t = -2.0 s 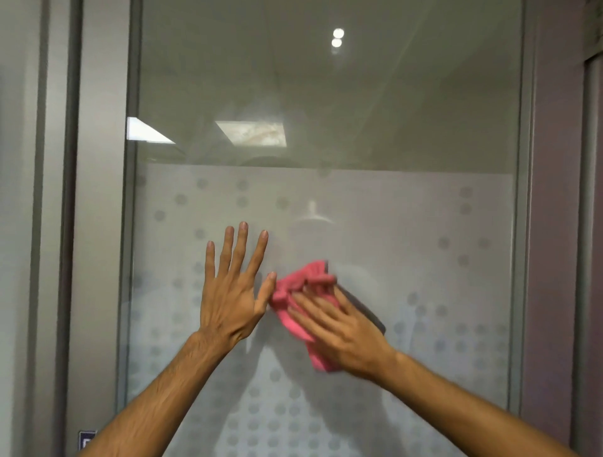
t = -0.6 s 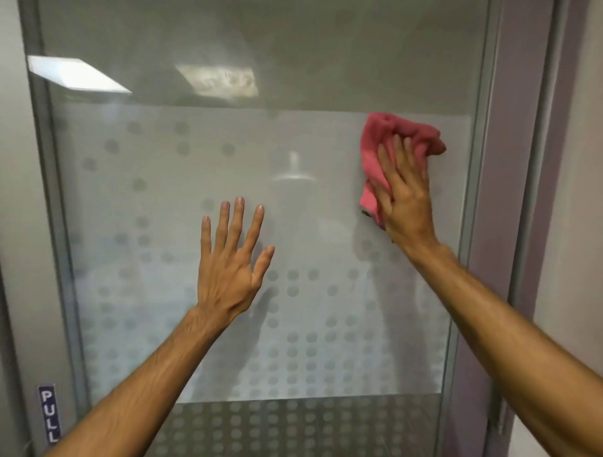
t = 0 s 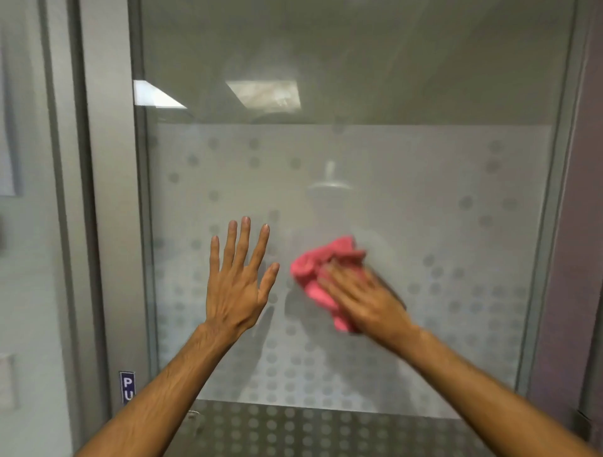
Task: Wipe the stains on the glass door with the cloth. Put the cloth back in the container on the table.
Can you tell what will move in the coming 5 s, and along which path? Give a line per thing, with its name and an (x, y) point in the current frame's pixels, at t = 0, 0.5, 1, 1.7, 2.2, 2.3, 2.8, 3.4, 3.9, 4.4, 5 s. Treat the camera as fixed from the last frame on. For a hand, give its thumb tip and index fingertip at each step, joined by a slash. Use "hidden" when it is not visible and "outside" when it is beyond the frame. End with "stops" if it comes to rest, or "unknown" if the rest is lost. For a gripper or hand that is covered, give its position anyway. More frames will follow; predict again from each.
pink cloth: (330, 275) (276, 215) (279, 156) (242, 320) (334, 177) (301, 214) (264, 328) (218, 374) (189, 435) outside outside
left hand: (270, 263)/(258, 227) (227, 254)/(215, 218) (216, 259)/(203, 222) (205, 265)/(196, 228) (220, 267)/(208, 230) (221, 265)/(208, 229) (232, 322)/(229, 298) (225, 334)/(226, 330) (166, 371)/(168, 362) (82, 443)/(80, 429) outside
right hand: (341, 283)/(328, 261) (277, 239)/(268, 204) (267, 171)/(267, 132) (255, 337)/(227, 320) (313, 202)/(324, 172) (288, 237)/(294, 206) (267, 348)/(253, 319) (247, 371)/(266, 323) (232, 405)/(237, 391) outside outside

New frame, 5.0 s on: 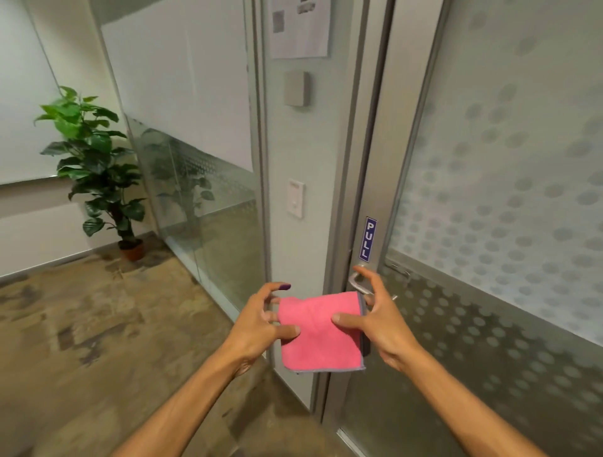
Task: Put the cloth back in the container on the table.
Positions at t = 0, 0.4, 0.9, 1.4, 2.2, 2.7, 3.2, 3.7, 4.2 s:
pink cloth: (321, 332) (229, 322) (83, 328) outside outside outside outside outside outside
left hand: (296, 334)/(290, 290) (212, 321)/(218, 301) (74, 332)/(87, 317) outside/(9, 341) outside outside outside outside outside
right hand: (327, 327)/(340, 279) (256, 321)/(255, 306) (156, 318)/(130, 309) (64, 313)/(40, 318) outside outside outside outside outside

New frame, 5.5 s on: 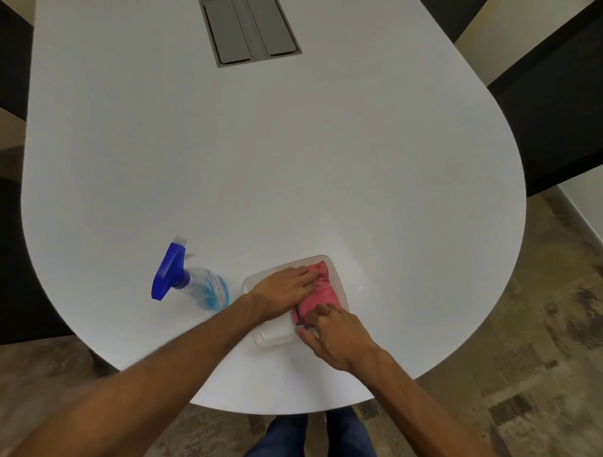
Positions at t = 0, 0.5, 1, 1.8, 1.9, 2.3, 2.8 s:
pink cloth: (318, 292) (317, 291) (268, 352) stops
spray bottle with blue nozzle: (195, 283) (195, 283) (195, 283) (227, 259) (243, 265) (269, 295) (261, 294)
left hand: (310, 295)/(324, 274) (314, 296)/(320, 275) (219, 328)/(209, 308) (198, 322)/(193, 301) (210, 317)/(203, 293) (236, 312)/(219, 283) (233, 313)/(216, 281)
right hand: (300, 326)/(308, 321) (303, 318)/(309, 315) (214, 310)/(223, 265) (208, 282)/(214, 248) (227, 291)/(233, 256) (258, 314)/(259, 286) (252, 309)/(257, 281)

